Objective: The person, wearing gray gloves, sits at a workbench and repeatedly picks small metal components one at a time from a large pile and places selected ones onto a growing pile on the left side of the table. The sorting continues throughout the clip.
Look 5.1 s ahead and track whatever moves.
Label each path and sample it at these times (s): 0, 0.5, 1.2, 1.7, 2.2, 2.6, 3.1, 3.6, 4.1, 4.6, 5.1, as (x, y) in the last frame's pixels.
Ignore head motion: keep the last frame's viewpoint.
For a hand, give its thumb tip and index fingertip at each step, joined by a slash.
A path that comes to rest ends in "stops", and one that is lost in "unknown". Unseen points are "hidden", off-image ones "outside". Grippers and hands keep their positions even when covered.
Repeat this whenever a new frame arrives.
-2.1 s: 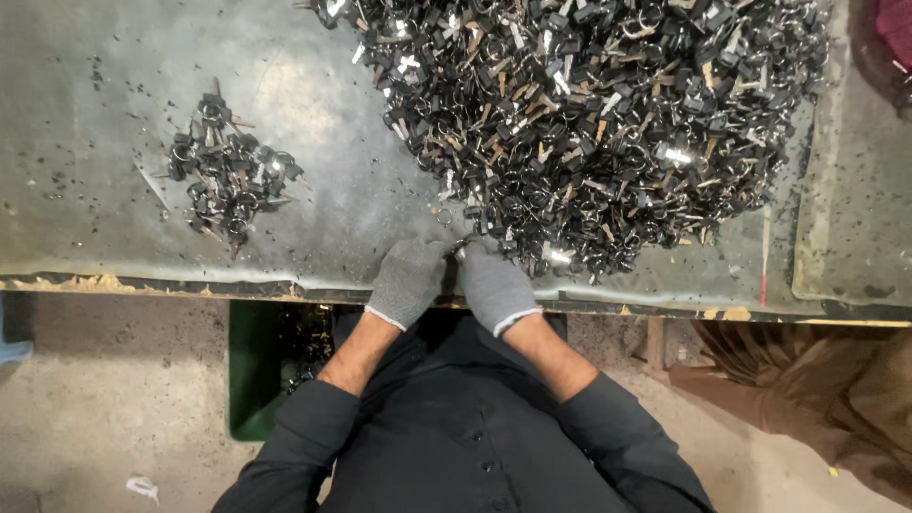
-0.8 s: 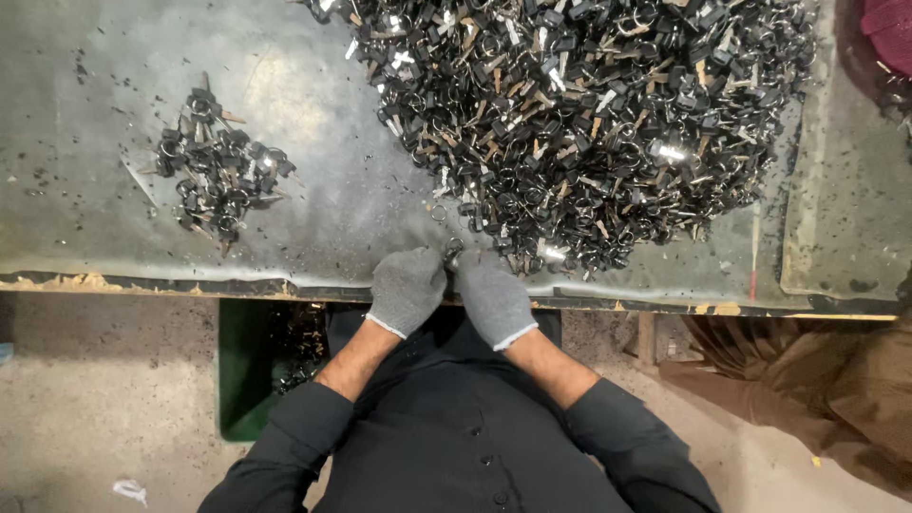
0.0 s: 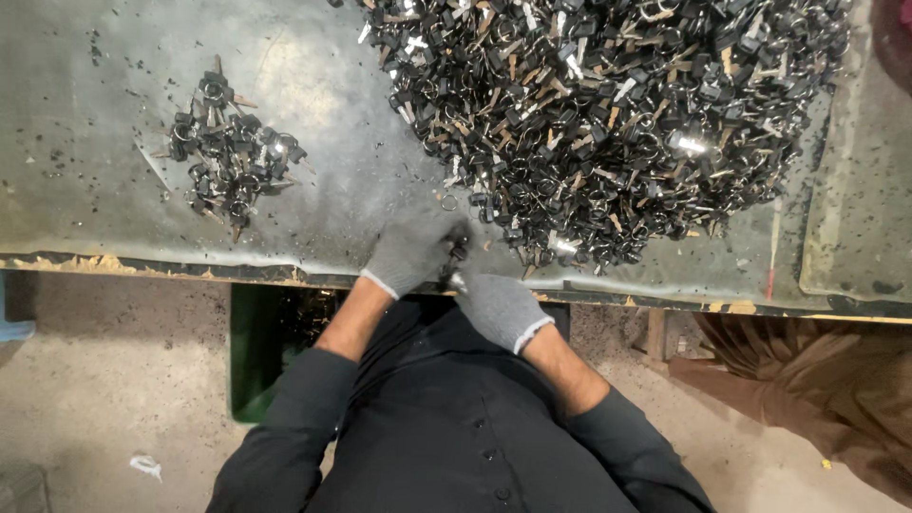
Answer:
black-headed keys on a ring: (457, 248) (455, 230) (455, 237) (454, 236) (445, 228) (449, 229) (452, 228) (448, 225) (452, 238) (449, 235) (448, 230)
small metal trimming blade: (457, 281) (466, 244) hidden hidden hidden hidden hidden (454, 249) (456, 248) (459, 246) (465, 248)
left hand: (454, 243)/(458, 231) (441, 243)/(450, 226) (446, 246)/(450, 233) (448, 249)/(446, 220) (439, 245)/(441, 241) (440, 243)/(440, 242) (440, 246)/(440, 236) (436, 247)/(443, 237) (437, 255)/(431, 257) (439, 253)/(433, 251) (439, 252)/(432, 243)
right hand: (462, 293)/(471, 278) (461, 256)/(476, 243) (478, 252)/(477, 228) (467, 270)/(467, 244) (462, 260)/(473, 235) (465, 259)/(467, 222) (466, 253)/(470, 231) (451, 258)/(457, 245) (464, 264)/(470, 261) (456, 256)/(467, 227) (457, 257)/(463, 210)

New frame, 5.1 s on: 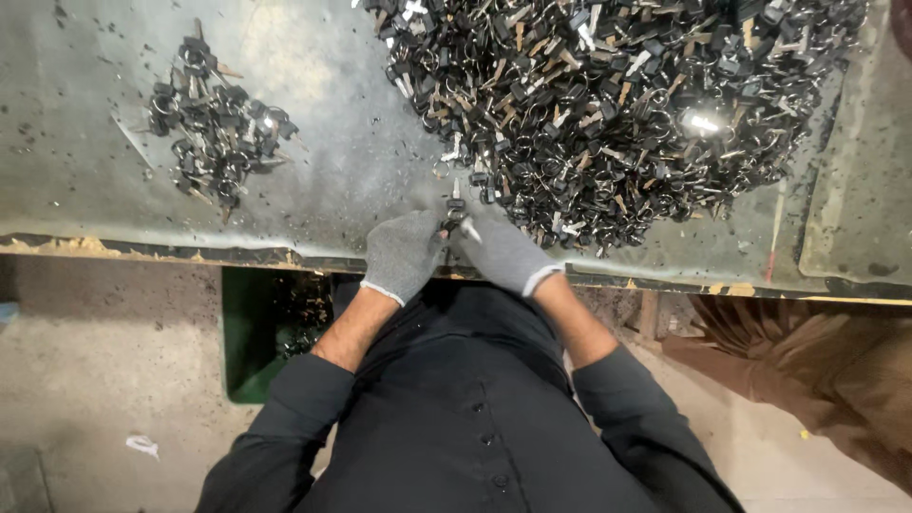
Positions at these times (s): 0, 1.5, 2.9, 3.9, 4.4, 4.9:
black-headed keys on a ring: (453, 211) (456, 228) (307, 139) stops
black-headed keys on a ring: (482, 184) (482, 184) (456, 205) stops
left hand: (443, 235)/(437, 225) (444, 241)/(437, 231) (447, 219)/(442, 194) (449, 222)/(449, 194) (449, 221)/(449, 216) (453, 224)/(462, 211)
right hand: (463, 240)/(469, 190) (474, 251)/(483, 238) (465, 232)/(477, 210) (469, 226)/(478, 211) (475, 223)/(483, 212) (476, 229)/(481, 214)

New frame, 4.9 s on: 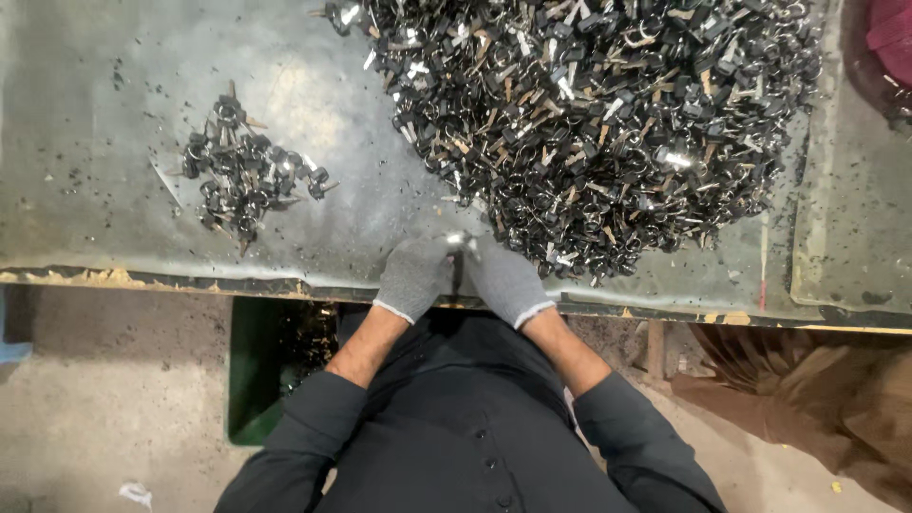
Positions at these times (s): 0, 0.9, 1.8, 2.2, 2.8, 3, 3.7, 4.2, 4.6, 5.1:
small metal trimming blade: (472, 247) (456, 255) (470, 251) (473, 260) (478, 262) (472, 249) (468, 248) (468, 247) (470, 252) (471, 257)
left hand: (451, 255)/(459, 243) (439, 257)/(449, 235) (448, 261)/(445, 254) (457, 274)/(452, 255) (451, 251)/(453, 231) (451, 249)/(457, 232) (450, 248)/(457, 230) (452, 249)/(456, 235) (449, 245)/(462, 226) (449, 250)/(445, 243)
right hand: (473, 260)/(478, 247) (456, 261)/(465, 240) (471, 262)/(482, 258) (470, 273)/(481, 250) (474, 269)/(480, 253) (466, 263)/(478, 248) (474, 258)/(484, 234) (475, 259)/(476, 228) (471, 255)/(474, 231) (473, 266)/(479, 236)

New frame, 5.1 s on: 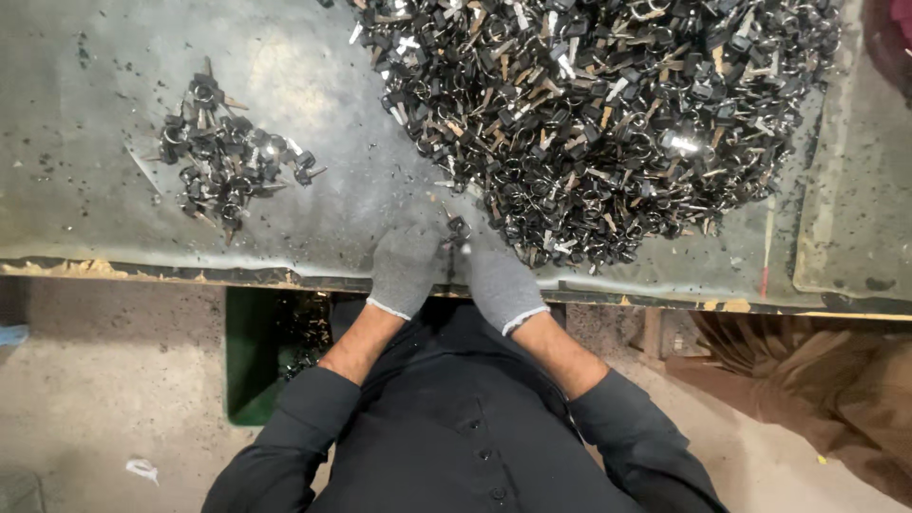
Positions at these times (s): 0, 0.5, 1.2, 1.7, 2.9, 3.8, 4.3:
black-headed keys on a ring: (456, 229) (453, 238) (455, 233) (291, 183) stops
black-headed keys on a ring: (456, 182) (456, 182) (456, 182) (449, 178) (464, 220) (463, 224) (454, 222)
left hand: (442, 243)/(439, 236) (441, 246)/(435, 243) (445, 245)/(436, 247) (451, 192)/(443, 182) (449, 240)/(448, 224) (445, 238)/(455, 213) (441, 239)/(451, 213)

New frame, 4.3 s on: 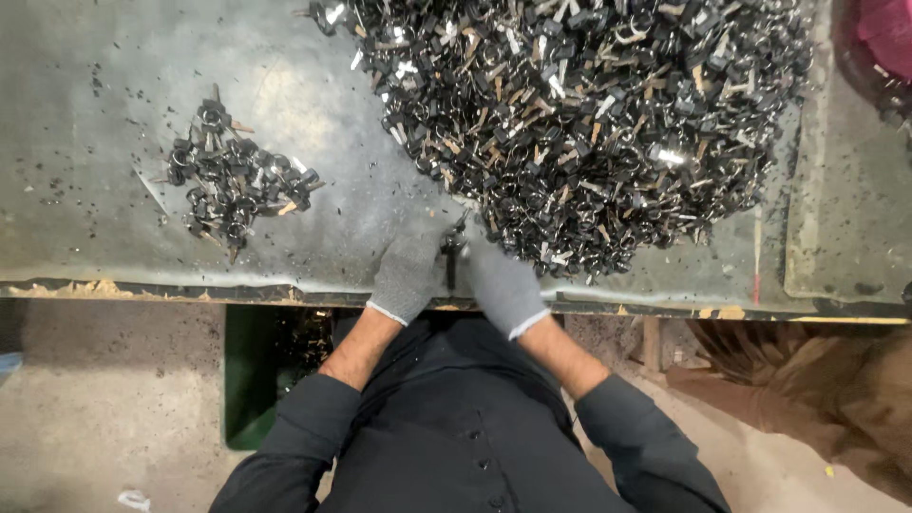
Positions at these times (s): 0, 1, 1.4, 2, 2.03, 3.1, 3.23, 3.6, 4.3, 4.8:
black-headed keys on a ring: (455, 237) (450, 246) (444, 250) (454, 238) (453, 237) (454, 231) (453, 228) (461, 232) (455, 242) (304, 196)
left hand: (443, 253)/(452, 227) (439, 257)/(446, 236) (431, 261)/(435, 234) (436, 248)/(438, 227) (435, 249)/(436, 227) (435, 247)/(449, 232) (435, 250)/(441, 223) (437, 253)/(450, 232) (440, 262)/(438, 259) (439, 197)/(440, 172)
right hand: (471, 266)/(477, 233) (468, 274)/(470, 249) (453, 269)/(459, 260) (470, 263)/(483, 261) (471, 263)/(482, 260) (462, 261)/(468, 246) (460, 251)/(469, 242) (458, 263)/(463, 257) (455, 269)/(466, 258) (463, 266)/(475, 222)

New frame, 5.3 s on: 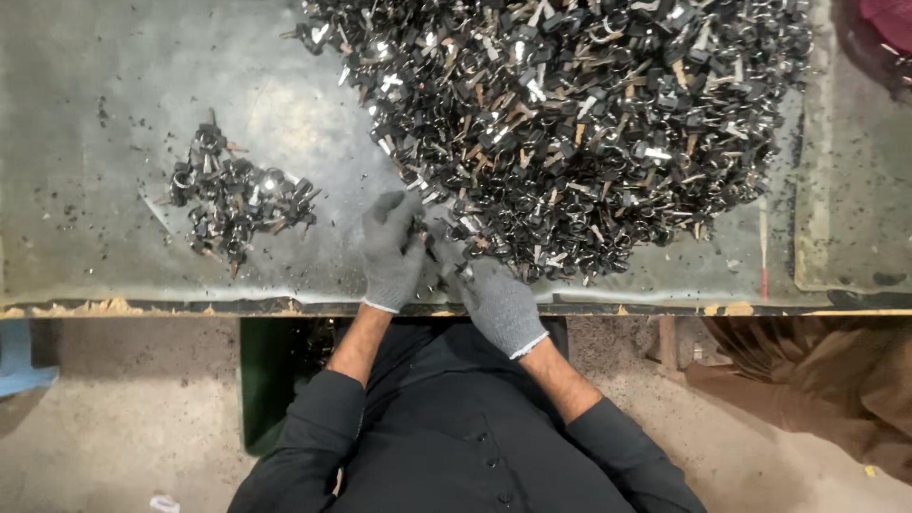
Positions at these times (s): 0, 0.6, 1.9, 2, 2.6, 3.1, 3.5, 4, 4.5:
black-headed keys on a ring: (423, 227) (451, 249) (443, 247) (439, 245) (443, 255) (448, 247) stops
small metal trimming blade: (467, 274) (465, 267) (453, 258) (460, 267) (462, 277) (451, 262) (449, 260) hidden hidden
left hand: (423, 235)/(422, 207) (442, 259)/(438, 237) (431, 263)/(431, 233) (434, 268)/(431, 245) (435, 266)/(432, 236) (432, 266)/(433, 252) (429, 261)/(435, 243) (434, 262)/(430, 250) (436, 263)/(441, 238)
right hand: (462, 286)/(477, 273) (457, 280)/(473, 272) (454, 271)/(468, 262) (455, 278)/(469, 265) (469, 292)/(471, 268) (450, 278)/(460, 260) (454, 272)/(463, 265) (465, 275)/(467, 263) (461, 272)/(467, 257)

